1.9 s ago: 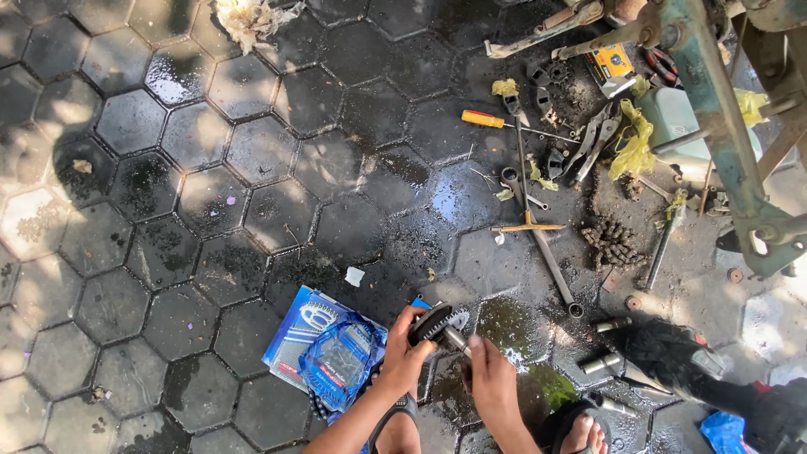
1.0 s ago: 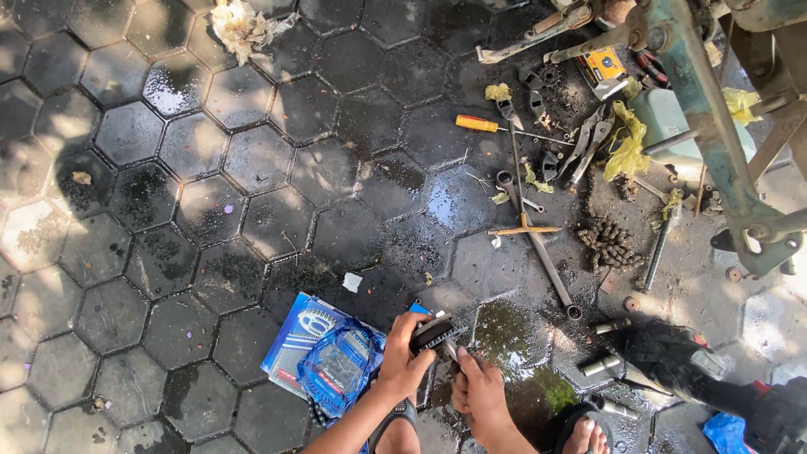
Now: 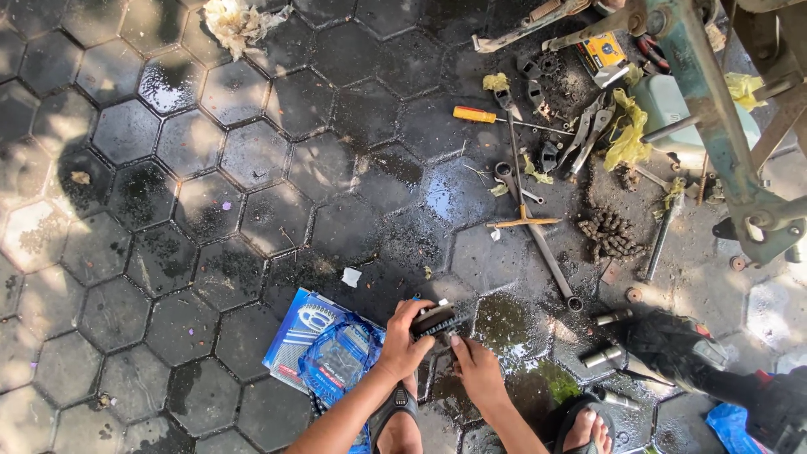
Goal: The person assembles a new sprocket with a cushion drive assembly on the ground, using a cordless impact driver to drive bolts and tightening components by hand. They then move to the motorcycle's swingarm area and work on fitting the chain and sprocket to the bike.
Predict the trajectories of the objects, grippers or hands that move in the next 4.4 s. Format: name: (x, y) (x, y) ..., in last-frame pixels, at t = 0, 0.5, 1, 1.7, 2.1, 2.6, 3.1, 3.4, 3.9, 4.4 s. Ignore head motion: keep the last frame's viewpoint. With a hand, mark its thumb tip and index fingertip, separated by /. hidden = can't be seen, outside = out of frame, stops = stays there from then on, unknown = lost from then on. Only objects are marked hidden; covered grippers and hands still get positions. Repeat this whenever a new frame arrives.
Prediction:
sprocket with cushion drive hub: (435, 320) (470, 322) (471, 325) (472, 329) (471, 324) (465, 327) (468, 323) stops
long silver socket: (453, 337) (497, 341) (516, 351) (519, 355) (502, 354) (505, 353) (504, 352) (501, 351) (499, 349) (498, 346)
left hand: (430, 335)/(431, 306) (470, 353)/(455, 297) (459, 365)/(459, 326) (436, 345)/(429, 313) (450, 321)/(445, 311) (417, 294)/(417, 286) (450, 316)/(450, 302) (449, 313)/(447, 301) (446, 310)/(446, 296) (443, 306)/(445, 284)
right hand: (455, 338)/(456, 360) (470, 336)/(478, 333) (488, 350)/(502, 350) (494, 353)/(504, 351) (481, 352)/(495, 359) (485, 354)/(497, 355) (485, 349)/(498, 354) stops

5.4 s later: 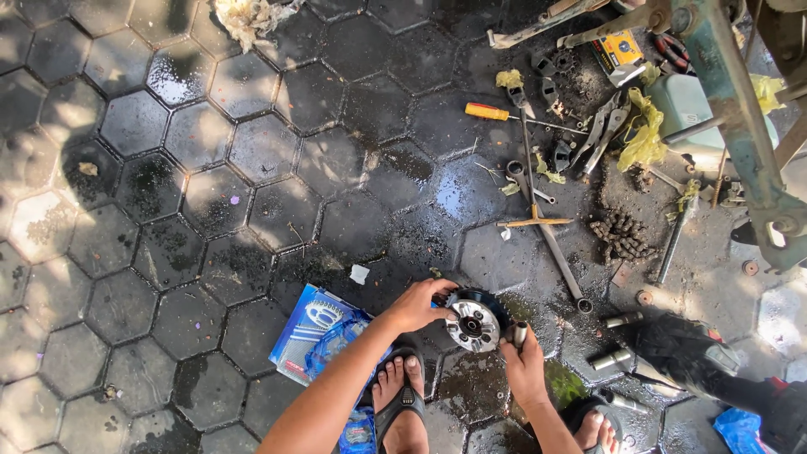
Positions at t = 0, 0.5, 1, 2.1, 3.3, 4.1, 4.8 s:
sprocket with cushion drive hub: (474, 322) (474, 327) (484, 331) (449, 312) stops
long silver socket: (520, 334) (531, 336) (534, 369) (478, 310) (473, 305) (475, 308) (469, 317)
left hand: (452, 319)/(453, 286) (450, 332)/(452, 294) (463, 325)/(456, 289) (428, 335)/(441, 327) (439, 330)/(458, 326) (433, 329)/(452, 325) (429, 326)/(449, 322)
right hand: (505, 341)/(508, 337) (506, 334)/(509, 325) (494, 354)/(524, 345) (467, 315)/(475, 304) (464, 311)/(459, 321) (469, 311)/(472, 317) (471, 325)/(476, 308)

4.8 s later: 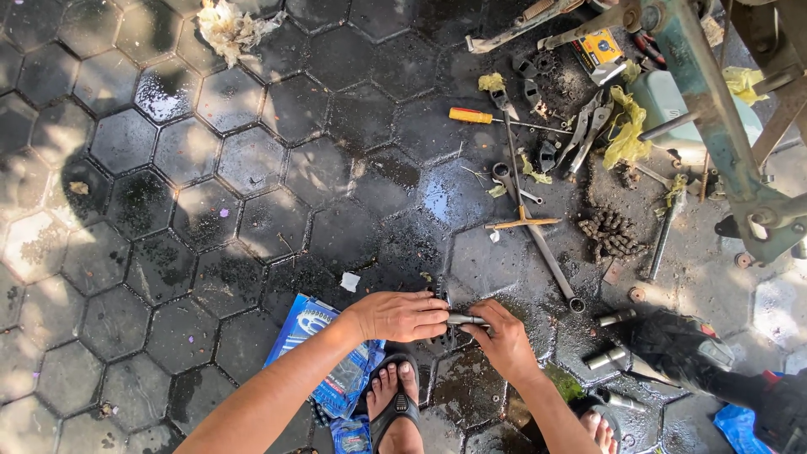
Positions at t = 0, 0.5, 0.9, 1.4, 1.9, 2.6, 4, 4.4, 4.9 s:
long silver socket: (465, 320) (465, 320) (469, 316) (471, 317) (469, 318) (462, 335) (443, 319) stops
left hand: (426, 331)/(445, 326) (430, 327)/(447, 324) (430, 326)/(448, 323) (431, 328)/(448, 324) (429, 329)/(448, 325) (427, 331)/(445, 328) (413, 328)/(430, 323) (412, 330)/(425, 327) (414, 333)/(423, 328)
right hand: (467, 328)/(472, 311) (476, 313)/(480, 324) (475, 320)/(480, 318) (476, 318)/(480, 320) (467, 322)/(472, 309) (469, 323)/(476, 345) (440, 328)/(451, 313) (434, 333)/(448, 314) (438, 330)/(444, 318)

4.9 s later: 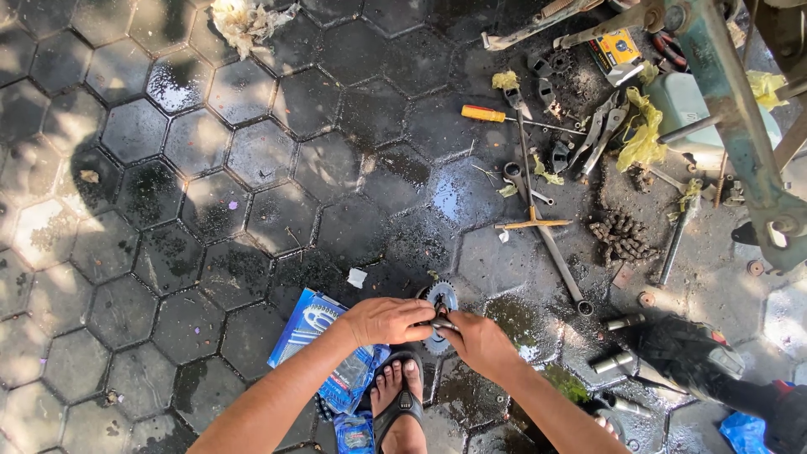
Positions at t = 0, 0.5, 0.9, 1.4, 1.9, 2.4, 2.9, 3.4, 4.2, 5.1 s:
sprocket with cushion drive hub: (439, 318) (437, 316) (429, 312) (432, 311) (423, 305) (418, 279) (412, 315) (412, 316) (415, 315) (422, 319)
long silver socket: (444, 324) (443, 325) (481, 317) (487, 310) (474, 310) (469, 277) (464, 329) (467, 326) (467, 318) (477, 319)
left hand: (417, 333)/(427, 328) (416, 335)/(427, 331) (401, 317)/(406, 312) (391, 322)/(417, 302) (399, 287)/(395, 285) (390, 268)/(387, 266) (388, 292)/(385, 293) (390, 294)/(387, 294) (391, 298)/(389, 299) (399, 307)/(396, 306)
right hand: (442, 331)/(447, 319) (444, 310)/(455, 328) (462, 318)/(471, 326) (463, 315)/(470, 316) (452, 317)/(460, 315) (449, 287)/(456, 285) (441, 333)/(446, 330) (442, 330)/(448, 326) (442, 322)/(450, 320) (452, 322)/(459, 322)

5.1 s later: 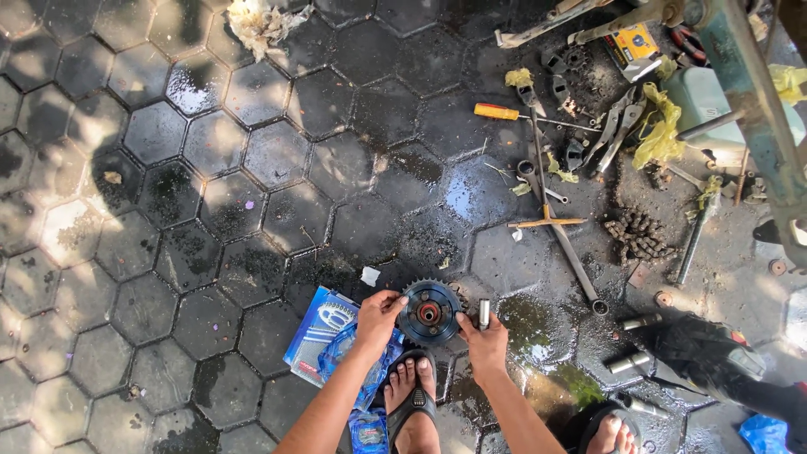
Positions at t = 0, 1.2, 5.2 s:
long silver socket: (484, 314) hidden (463, 335)
left hand: (405, 300)/(403, 299) (448, 331)/(464, 302) (465, 353)/(475, 335)

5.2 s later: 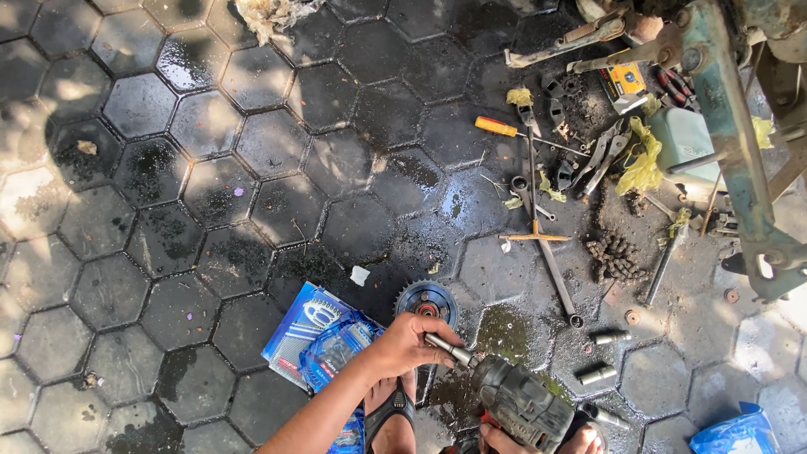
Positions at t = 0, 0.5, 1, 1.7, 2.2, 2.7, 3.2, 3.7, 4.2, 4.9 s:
sprocket with cushion drive hub: (426, 309) (426, 309) (426, 309) (429, 307) (435, 311) (433, 311) (437, 313) (452, 321) (445, 308) (446, 308)
long silver socket: (448, 348) (462, 356) (460, 348) hidden hidden hidden hidden hidden hidden hidden
black cordless impact driver: hidden hidden hidden (496, 338) (491, 333) (493, 335) (512, 329) (525, 322) (522, 337) (509, 342)
left hand: (449, 365)/(459, 348) (464, 374)/(471, 356) (464, 354)/(468, 335) (453, 320)/(457, 304) (433, 277)/(422, 281) (435, 278)/(424, 281) (418, 289)/(416, 295) (472, 306)/(473, 279) (476, 322)/(476, 309) (440, 279)/(432, 284)

